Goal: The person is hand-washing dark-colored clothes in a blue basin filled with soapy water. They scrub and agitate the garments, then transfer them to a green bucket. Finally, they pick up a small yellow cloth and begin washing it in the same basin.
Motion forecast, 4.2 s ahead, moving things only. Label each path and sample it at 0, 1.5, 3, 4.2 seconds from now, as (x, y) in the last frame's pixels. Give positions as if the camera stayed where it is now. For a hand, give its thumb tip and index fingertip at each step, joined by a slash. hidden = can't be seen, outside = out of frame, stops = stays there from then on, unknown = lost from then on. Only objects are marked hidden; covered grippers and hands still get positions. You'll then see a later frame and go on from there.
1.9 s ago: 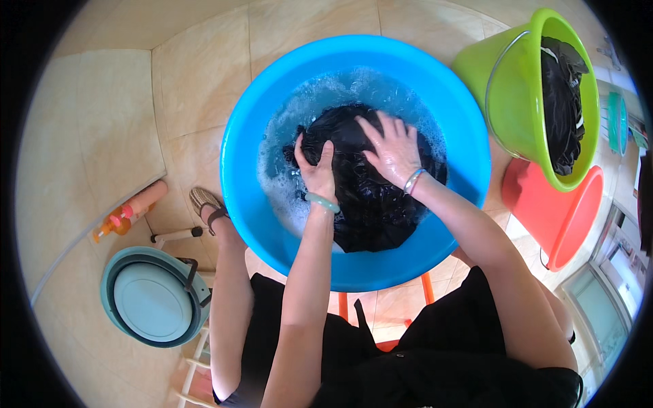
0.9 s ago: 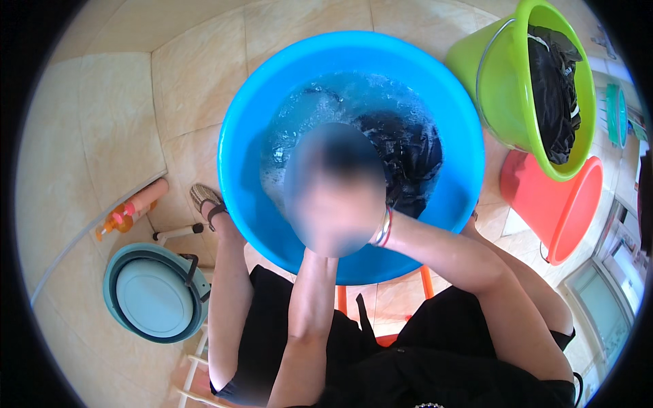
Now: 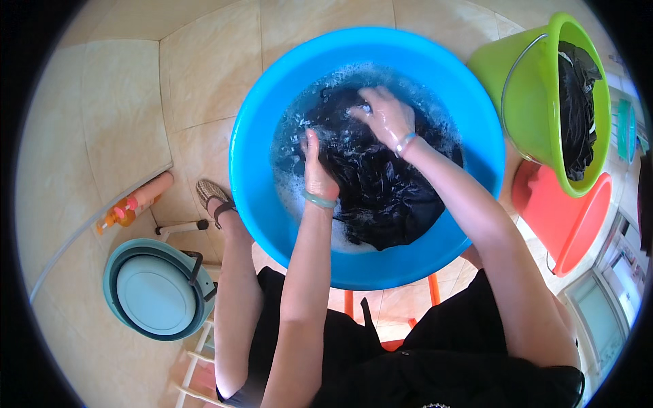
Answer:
black garment: (352, 153) (340, 164) (337, 169) (361, 175)
left hand: (308, 129)/(325, 120) (307, 149)/(300, 147) (298, 156)/(288, 158) (321, 166)/(331, 158)
right hand: (356, 111)/(365, 104) (333, 119)/(334, 104) (330, 146)/(325, 132) (351, 125)/(359, 125)

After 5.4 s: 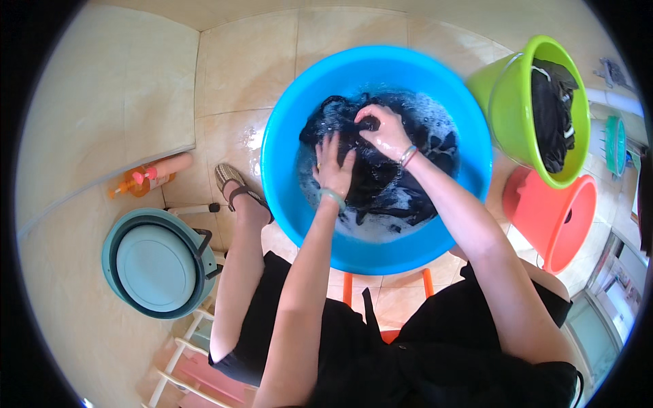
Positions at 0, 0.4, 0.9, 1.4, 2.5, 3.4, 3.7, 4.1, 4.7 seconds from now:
black garment: (357, 148) (363, 183) (409, 207) (402, 238) (398, 232) (425, 297) (411, 282) (442, 169) (564, 96)
left hand: (354, 154)/(335, 134) (309, 174)/(347, 155) (352, 203)/(369, 190) (378, 216)/(394, 205) (377, 228)/(353, 218) (443, 340)/(448, 347) (432, 318)/(435, 326) (454, 161)/(424, 141) (556, 132)/(556, 96)
right hand: (364, 131)/(360, 120) (368, 247)/(387, 251) (461, 183)/(465, 160) (415, 219)/(406, 177) (419, 263)/(426, 193) (412, 251)/(390, 234) (377, 229)/(375, 241) (479, 135)/(446, 133) (559, 117)/(576, 102)

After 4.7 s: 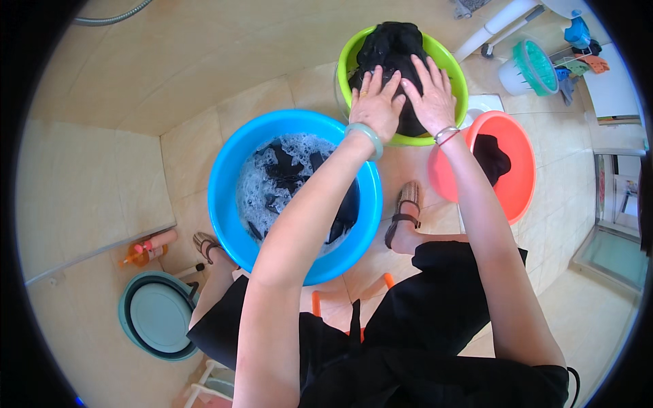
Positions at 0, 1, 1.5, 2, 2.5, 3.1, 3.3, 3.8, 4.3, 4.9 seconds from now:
black garment: (395, 63) (385, 75) stops
black garment with drawstring: (293, 178) (295, 186) (293, 184) (289, 201) (300, 204) (296, 206) (294, 197) (291, 200) (275, 191) (265, 192)
left hand: (401, 96)/(389, 68) (316, 224)/(298, 201) (300, 196)/(294, 188) (277, 189)/(293, 182) (281, 199)/(291, 198) (295, 232)/(285, 199) (259, 227)/(252, 199) (307, 227)/(298, 192) (294, 206)/(290, 194) (257, 196)/(272, 199)
right hand: (402, 83)/(418, 58) (328, 213)/(316, 183) (309, 169)/(315, 159) (279, 260)/(275, 251) (301, 190)/(305, 193) (308, 175)/(312, 178) (343, 148)/(348, 156) (328, 214)/(313, 179) (312, 205)/(313, 176) (257, 244)/(269, 241)

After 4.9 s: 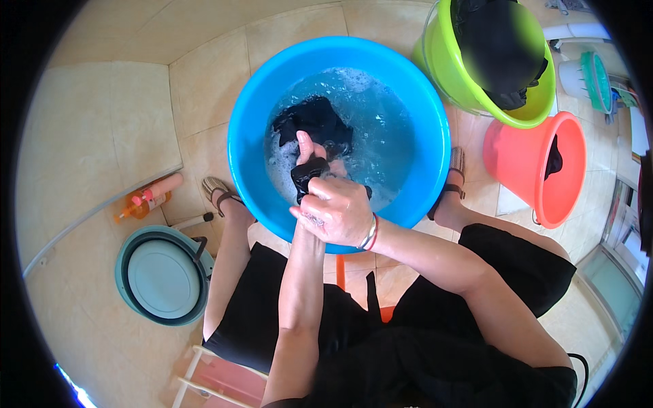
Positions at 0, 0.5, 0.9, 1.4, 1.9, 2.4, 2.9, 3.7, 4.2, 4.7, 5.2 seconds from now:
black garment with drawstring: (316, 143) (334, 135) (330, 137) (336, 141) (343, 139) (353, 141) (353, 161) (344, 152) (342, 158) (345, 150) (361, 168)
left hand: (294, 144)/(316, 150) (322, 139)/(332, 133) (331, 137)/(341, 134) (301, 144)/(327, 142) (386, 174)/(383, 178) (358, 167)/(355, 155) (322, 151)/(334, 147) (314, 152)/(325, 146) (333, 151)/(344, 149) (334, 169)/(347, 168) (361, 205)/(352, 215)
right hand: (295, 212)/(313, 210) (380, 126)/(387, 132) (358, 146)/(362, 138) (290, 216)/(305, 213) (370, 151)/(364, 155) (376, 162)/(381, 147) (306, 242)/(312, 232) (367, 166)/(374, 149) (319, 242)/(318, 233) (356, 157)/(360, 156) (368, 137)/(369, 126)

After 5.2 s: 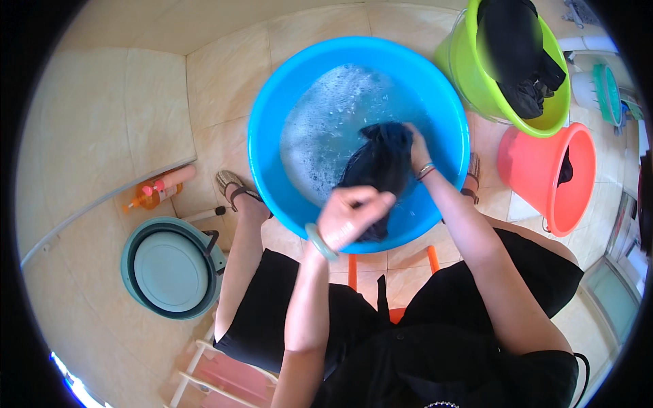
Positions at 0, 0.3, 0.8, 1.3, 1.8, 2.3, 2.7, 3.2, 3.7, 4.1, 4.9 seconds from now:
black garment with drawstring: (377, 171) (355, 162) (349, 163) (350, 164) (353, 163) (359, 159) (351, 151) (357, 161) (354, 155) (357, 150) (357, 160)
left hand: (380, 208)/(370, 216) (314, 174)/(311, 153) (322, 140)/(320, 135) (291, 151)/(333, 155) (324, 144)/(339, 142) (324, 124)/(326, 120) (302, 131)/(324, 126) (310, 153)/(320, 142) (310, 133)/(317, 126) (328, 127)/(323, 115) (321, 146)/(329, 142)
right hand: (383, 141)/(384, 130) (389, 143)/(395, 116) (358, 135)/(367, 117) (298, 226)/(305, 212) (361, 123)/(366, 124) (369, 124)/(370, 115) (310, 225)/(313, 209) (329, 143)/(333, 146) (378, 134)/(372, 115) (331, 219)/(336, 206) (353, 130)/(357, 137)

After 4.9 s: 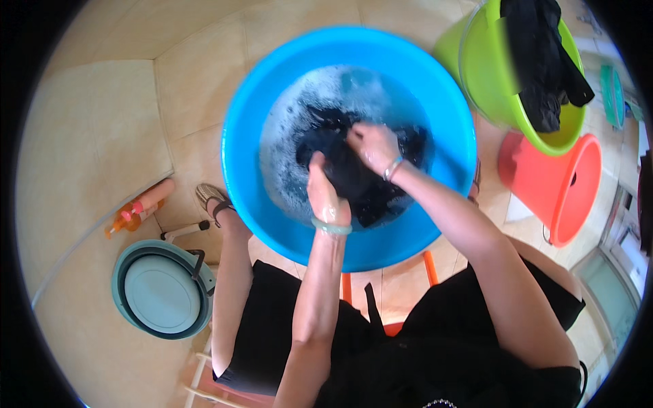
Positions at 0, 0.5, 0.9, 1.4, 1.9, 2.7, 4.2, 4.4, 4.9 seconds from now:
black garment with drawstring: (355, 165) (361, 156) (358, 155) (363, 158) (354, 159) (355, 158) (373, 290) (390, 275) (344, 158)
left hand: (314, 152)/(323, 144) (318, 132)/(320, 123) (306, 143)/(344, 142) (318, 159)/(334, 146) (324, 140)/(324, 118) (302, 176)/(324, 159) (324, 195)/(378, 183) (356, 186)/(373, 184) (313, 175)/(286, 171)
right hand: (350, 130)/(355, 137) (372, 112)/(375, 97) (314, 259)/(320, 241) (340, 136)/(346, 135) (378, 122)/(377, 101) (292, 230)/(308, 228) (430, 380)/(400, 400) (443, 388)/(418, 406) (414, 131)/(401, 103)

